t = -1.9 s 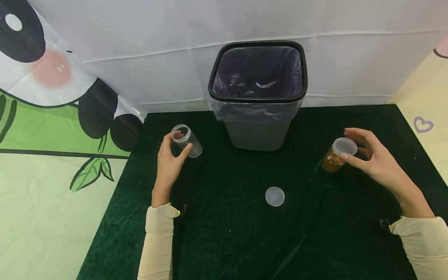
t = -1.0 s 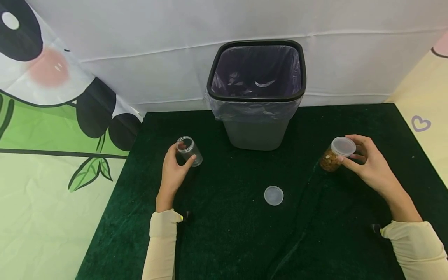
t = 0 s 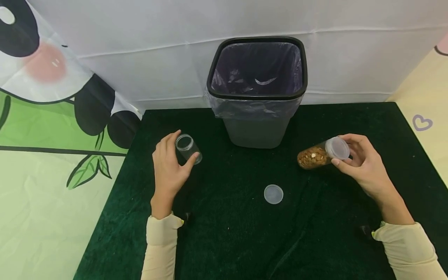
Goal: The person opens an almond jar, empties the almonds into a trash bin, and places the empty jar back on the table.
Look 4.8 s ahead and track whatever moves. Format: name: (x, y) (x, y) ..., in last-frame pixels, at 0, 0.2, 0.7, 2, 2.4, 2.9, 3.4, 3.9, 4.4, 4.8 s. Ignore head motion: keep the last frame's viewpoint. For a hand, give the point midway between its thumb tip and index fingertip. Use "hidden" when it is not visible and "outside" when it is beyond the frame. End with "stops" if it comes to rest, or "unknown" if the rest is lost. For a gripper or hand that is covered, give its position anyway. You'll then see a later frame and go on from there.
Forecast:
clear plastic almond jar: (321, 154) (315, 154) (300, 155) (269, 156) (267, 156) (266, 164) (267, 166) (265, 167) stops
round translucent jar lid: (338, 149) (334, 149) (321, 151) (285, 154) (283, 152) (283, 158) (285, 161) (282, 163) stops
left hand: (184, 142) (191, 141) (219, 147) (267, 155) (265, 154) (265, 161) (266, 169) (263, 169) stops
right hand: (331, 150) (326, 151) (312, 152) (277, 154) (276, 151) (275, 155) (274, 159) (274, 165) (275, 167) (275, 158)

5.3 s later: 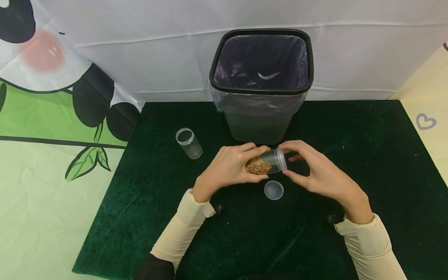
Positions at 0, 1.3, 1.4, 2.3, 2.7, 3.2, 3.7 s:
clear plastic almond jar: (265, 163) (263, 160) (263, 160) (259, 157) (259, 158) (258, 156) (249, 140)
round translucent jar lid: (281, 159) (288, 151) (289, 149) (293, 150) (301, 155) (304, 158) (305, 158)
left hand: (262, 164) (260, 163) (260, 162) (256, 160) (256, 160) (255, 158) (246, 143)
right hand: (275, 161) (281, 152) (282, 149) (285, 150) (294, 154) (298, 158) (301, 156)

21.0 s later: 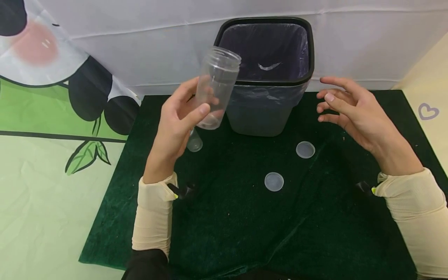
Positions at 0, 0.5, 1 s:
clear plastic almond jar: (216, 88) (218, 122) (233, 156)
left hand: (202, 92) (216, 127) (229, 157)
right hand: (318, 90) (328, 126) (341, 150)

